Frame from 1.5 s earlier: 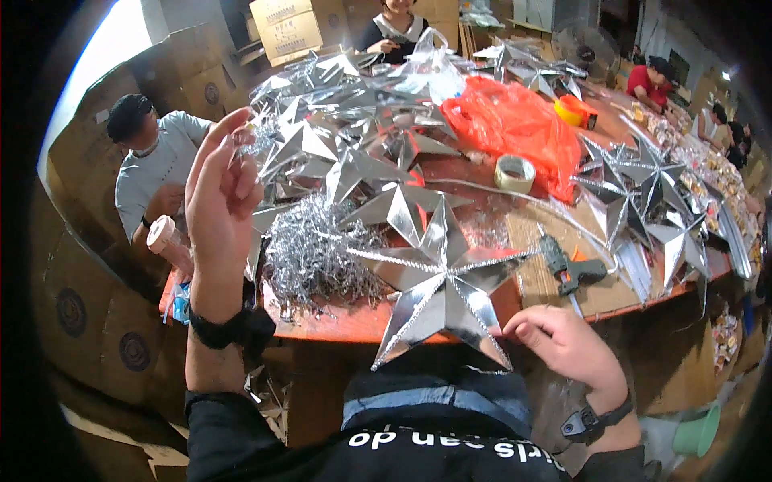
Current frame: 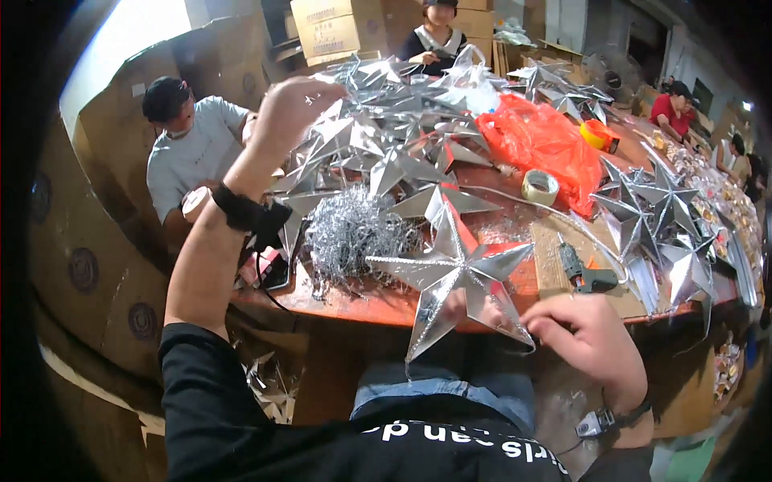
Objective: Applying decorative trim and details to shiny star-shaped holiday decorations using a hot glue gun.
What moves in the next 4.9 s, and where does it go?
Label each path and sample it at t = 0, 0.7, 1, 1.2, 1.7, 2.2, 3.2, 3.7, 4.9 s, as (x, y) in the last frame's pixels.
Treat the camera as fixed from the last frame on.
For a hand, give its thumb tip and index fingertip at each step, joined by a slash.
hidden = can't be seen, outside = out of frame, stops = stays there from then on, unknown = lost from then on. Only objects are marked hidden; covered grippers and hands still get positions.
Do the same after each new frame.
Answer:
large shiny silver star with beaded trim: (463, 265) (463, 265) (463, 265) (463, 265) (463, 265) (452, 268) (447, 269) stops
silver beaded trim strip: hidden (381, 54) (394, 65) (501, 89) (506, 245) (454, 278) (504, 294) (503, 296) (494, 297)
left hand: (339, 97)/(339, 89) (376, 61)/(365, 56) (390, 74)/(388, 90) (481, 83)/(486, 72) (455, 227)/(460, 222) (403, 224)/(408, 221) (439, 263)/(428, 260) (446, 271)/(430, 262) (446, 273)/(432, 266)
right hand: (534, 332)/(532, 323) (521, 307)/(531, 311) (556, 205)/(550, 199) (532, 145)/(554, 91) (556, 256)/(548, 275) (504, 327)/(500, 345) (569, 312)/(570, 330) (564, 316)/(567, 332) (544, 325)/(551, 330)

